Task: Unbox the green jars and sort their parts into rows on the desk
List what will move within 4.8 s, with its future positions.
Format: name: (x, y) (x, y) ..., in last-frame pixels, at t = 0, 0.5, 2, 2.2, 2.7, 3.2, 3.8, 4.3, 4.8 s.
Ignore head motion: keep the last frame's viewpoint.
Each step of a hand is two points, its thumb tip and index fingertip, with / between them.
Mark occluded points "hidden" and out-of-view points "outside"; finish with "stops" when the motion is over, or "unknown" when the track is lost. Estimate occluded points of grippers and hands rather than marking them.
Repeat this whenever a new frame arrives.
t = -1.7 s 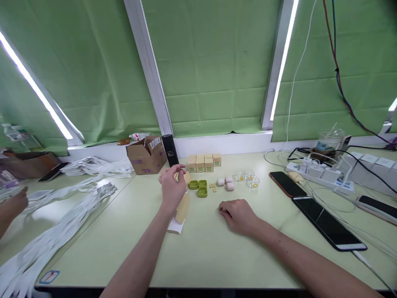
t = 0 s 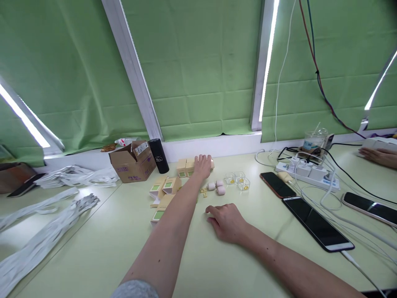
small tan carton with green label: (212, 165) (212, 168) (206, 213) (206, 213) (206, 206) (205, 207) (203, 210) (202, 207) (205, 209)
left hand: (209, 168)/(211, 160) (206, 166)/(201, 161) (195, 221)/(196, 200) (201, 224)/(198, 200) (205, 217)/(198, 203) (198, 216)/(201, 209) (198, 218)/(204, 214) (198, 215)/(205, 212) (201, 217)/(203, 204)
right hand: (212, 220)/(208, 215) (221, 204)/(217, 203) (222, 210)/(214, 208) (223, 207)/(216, 206) (223, 204)/(217, 200) (216, 214)/(212, 197) (213, 220)/(207, 201) (214, 221)/(207, 201) (221, 205)/(219, 192)

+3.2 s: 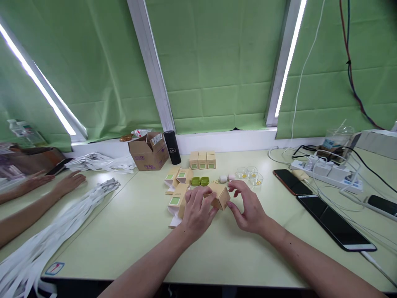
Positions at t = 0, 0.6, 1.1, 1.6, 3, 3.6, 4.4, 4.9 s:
small tan carton with green label: (219, 195) (217, 198) (216, 195) (219, 197) (216, 196) (214, 196) (211, 195) (211, 194)
green jar lid with white insert: hidden hidden hidden hidden (219, 195) (223, 194) (230, 211) (228, 202)
clear jar base: hidden hidden hidden hidden hidden hidden (231, 218) (224, 195)
left hand: (212, 203)/(215, 197) (211, 205)/(218, 202) (212, 202)/(219, 200) (215, 204)/(217, 192) (214, 203)/(216, 184) stops
right hand: (230, 203)/(228, 186) (227, 208)/(222, 189) (227, 209)/(222, 189) (235, 195)/(234, 182) (226, 198)/(224, 194) (229, 189)/(231, 194) (230, 199)/(235, 202) (228, 193)/(232, 197)

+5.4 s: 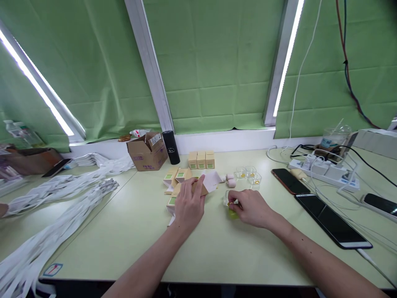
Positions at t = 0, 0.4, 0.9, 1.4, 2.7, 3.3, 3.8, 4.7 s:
small tan carton with green label: (202, 186) (201, 186) (202, 182) (205, 184) (213, 178) (218, 171) (218, 173) (218, 175)
green jar lid with white insert: (233, 212) (237, 209) (229, 193) (230, 193) (230, 196) stops
left hand: (199, 193)/(204, 175) (202, 193)/(201, 175) (199, 184)/(192, 172) (197, 183)/(196, 176) (205, 176)/(205, 169) (215, 185)/(212, 169) (215, 188)/(211, 171) (217, 190)/(212, 173)
right hand: (235, 205)/(234, 207) (236, 200)/(235, 202) (232, 188)/(230, 190) (232, 188)/(230, 191) (218, 180)/(214, 179) (225, 173)/(219, 174) (224, 178)/(218, 173) (222, 182)/(220, 176)

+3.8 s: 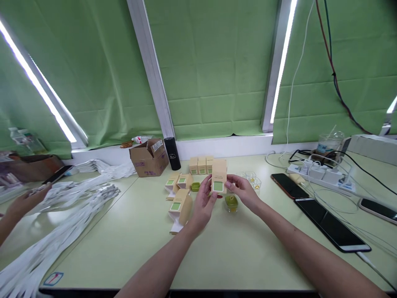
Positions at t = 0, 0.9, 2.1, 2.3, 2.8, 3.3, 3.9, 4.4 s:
left hand: (216, 192)/(212, 176) (219, 195)/(213, 177) (220, 196)/(212, 181) (218, 194)/(215, 182) (221, 195)/(213, 181) (217, 192)/(213, 181) (208, 186)/(211, 183) (219, 191)/(218, 193)

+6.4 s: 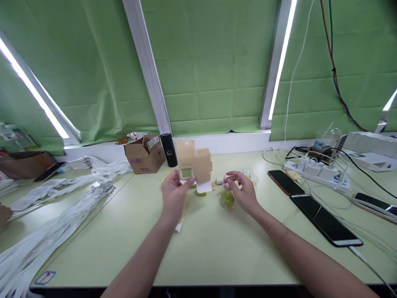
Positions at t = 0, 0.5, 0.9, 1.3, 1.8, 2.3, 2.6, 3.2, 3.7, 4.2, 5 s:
small tan carton with green label: (193, 162) (148, 199) (160, 205) (160, 205) (164, 195) (159, 202) stops
green jar lid with white insert: (228, 196) (228, 196) (228, 196) (228, 196) (228, 196) (228, 196) (228, 196) (229, 198) (220, 186) (219, 184) (222, 182)
clear jar base: (228, 204) (228, 204) (228, 204) (228, 204) (228, 204) (228, 204) (228, 204) (229, 204) (226, 186) (224, 188) (221, 187)
left hand: (196, 178)/(188, 177) (149, 203)/(137, 207) (163, 214)/(149, 219) (162, 209)/(151, 216) (182, 216)/(184, 197) (179, 212)/(179, 195) (179, 211)/(179, 193) (225, 209)/(228, 195) (220, 192)/(220, 182) (219, 190)/(217, 182) (221, 189)/(217, 182)
right hand: (228, 180)/(227, 176) (228, 180)/(225, 179) (227, 182)/(223, 181) (226, 182)/(223, 182) (227, 182)/(223, 183) (227, 182)/(223, 183) (227, 182)/(223, 182) (235, 175)/(232, 179) (233, 177)/(230, 180) (222, 195)/(222, 182) (226, 191)/(226, 180)

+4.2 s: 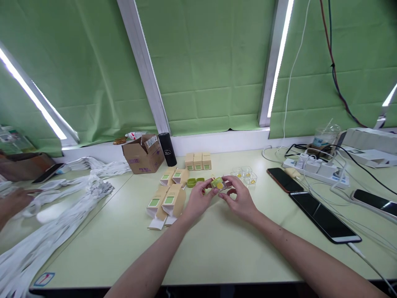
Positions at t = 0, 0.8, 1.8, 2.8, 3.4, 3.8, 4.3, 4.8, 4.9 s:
green jar lid with white insert: (217, 183) (221, 181) (217, 190) (217, 190) (202, 181) stops
clear jar base: (222, 187) (219, 186) (218, 184) (222, 189) (222, 187) (234, 168) (245, 179) stops
left hand: (218, 189)/(215, 180) (219, 188)/(215, 180) (217, 197)/(217, 184) (212, 189)/(216, 191) (200, 178)/(200, 181) stops
right hand: (220, 194)/(220, 181) (225, 190)/(224, 179) (226, 195)/(223, 183) (220, 198)/(218, 184) (226, 193)/(224, 180) (241, 173)/(239, 172) (245, 180)/(242, 183) (247, 180)/(243, 181) (247, 180)/(243, 180)

